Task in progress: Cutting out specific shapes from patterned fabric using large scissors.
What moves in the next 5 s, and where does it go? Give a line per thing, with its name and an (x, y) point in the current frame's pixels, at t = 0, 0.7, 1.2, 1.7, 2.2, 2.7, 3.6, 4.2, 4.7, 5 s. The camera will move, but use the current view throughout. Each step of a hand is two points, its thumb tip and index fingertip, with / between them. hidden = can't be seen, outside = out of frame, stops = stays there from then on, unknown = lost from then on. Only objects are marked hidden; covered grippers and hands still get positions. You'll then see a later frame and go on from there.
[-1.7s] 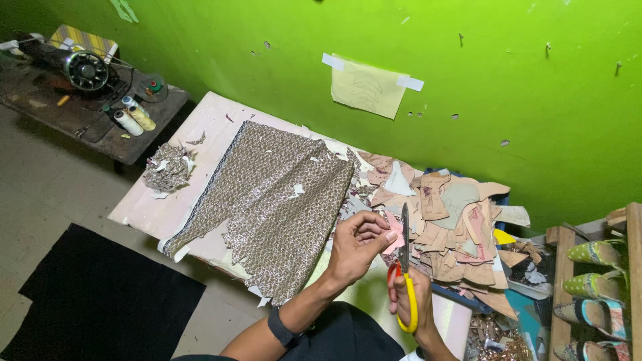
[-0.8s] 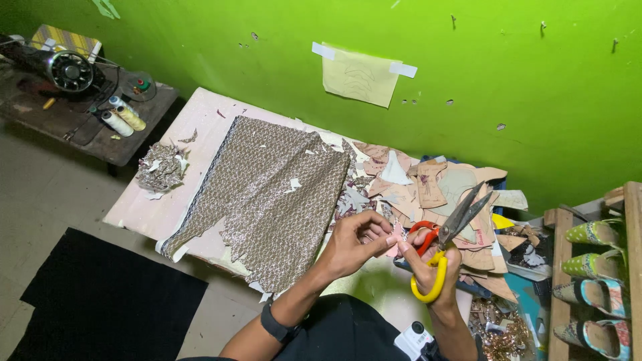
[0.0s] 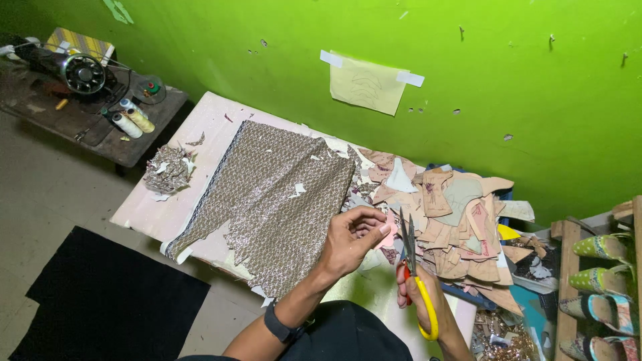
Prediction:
pink paper template: (387, 231) (391, 238) (390, 238) (388, 237) (396, 240) (394, 240) (392, 242) (392, 244) stops
small patterned fabric cutout: (388, 249) (392, 249) (391, 249) (390, 250) (393, 254) (391, 255) (388, 236) (388, 236) (384, 236) (382, 238)
left hand: (387, 229)/(386, 219) (390, 234)/(388, 225) (389, 234)/(387, 225) (388, 234)/(386, 225) (395, 239)/(393, 229) (393, 238)/(392, 227) (391, 241)/(389, 227) (392, 242)/(391, 229) (388, 242)/(387, 229) (386, 244)/(385, 230)
right hand: (411, 277)/(400, 281) (406, 279)/(395, 284) (411, 280)/(399, 290) (407, 280)/(404, 291) (409, 279)/(397, 280) (405, 279)/(399, 287) (405, 281)/(394, 282) (408, 281)/(392, 283) (406, 282)/(404, 295) (410, 280)/(401, 289)

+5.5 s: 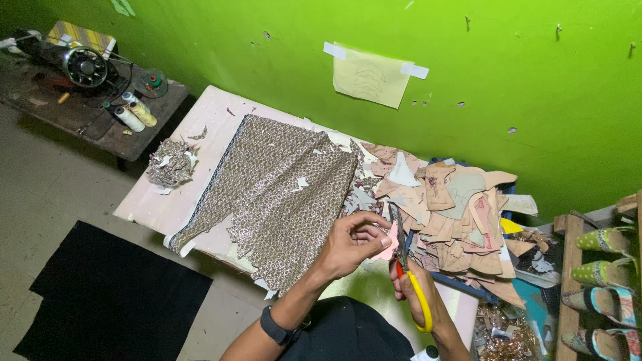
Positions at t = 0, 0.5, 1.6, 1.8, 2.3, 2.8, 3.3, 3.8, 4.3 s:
large scissors with red and yellow handles: (405, 267) (407, 265) (376, 270) (368, 273) (361, 270) stops
pink paper template: (387, 243) (388, 240) (296, 253) (260, 274) outside (105, 358) (84, 272) hidden hidden
small patterned fabric cutout: (384, 236) (383, 234) (287, 246) (251, 268) outside outside (66, 283) (94, 189) (122, 160)
left hand: (387, 241)/(388, 227) (387, 239)/(388, 226) (295, 246)/(291, 242) (260, 267)/(255, 264) outside outside (53, 276)/(56, 274) (76, 191)/(80, 191) (114, 161)/(115, 163)
right hand: (405, 275)/(394, 278) (407, 272)/(402, 285) (377, 284)/(386, 273) (366, 289)/(377, 278) outside/(148, 351) (105, 354)/(101, 339) (77, 284)/(86, 279) (102, 193)/(111, 198) (124, 160)/(128, 165)

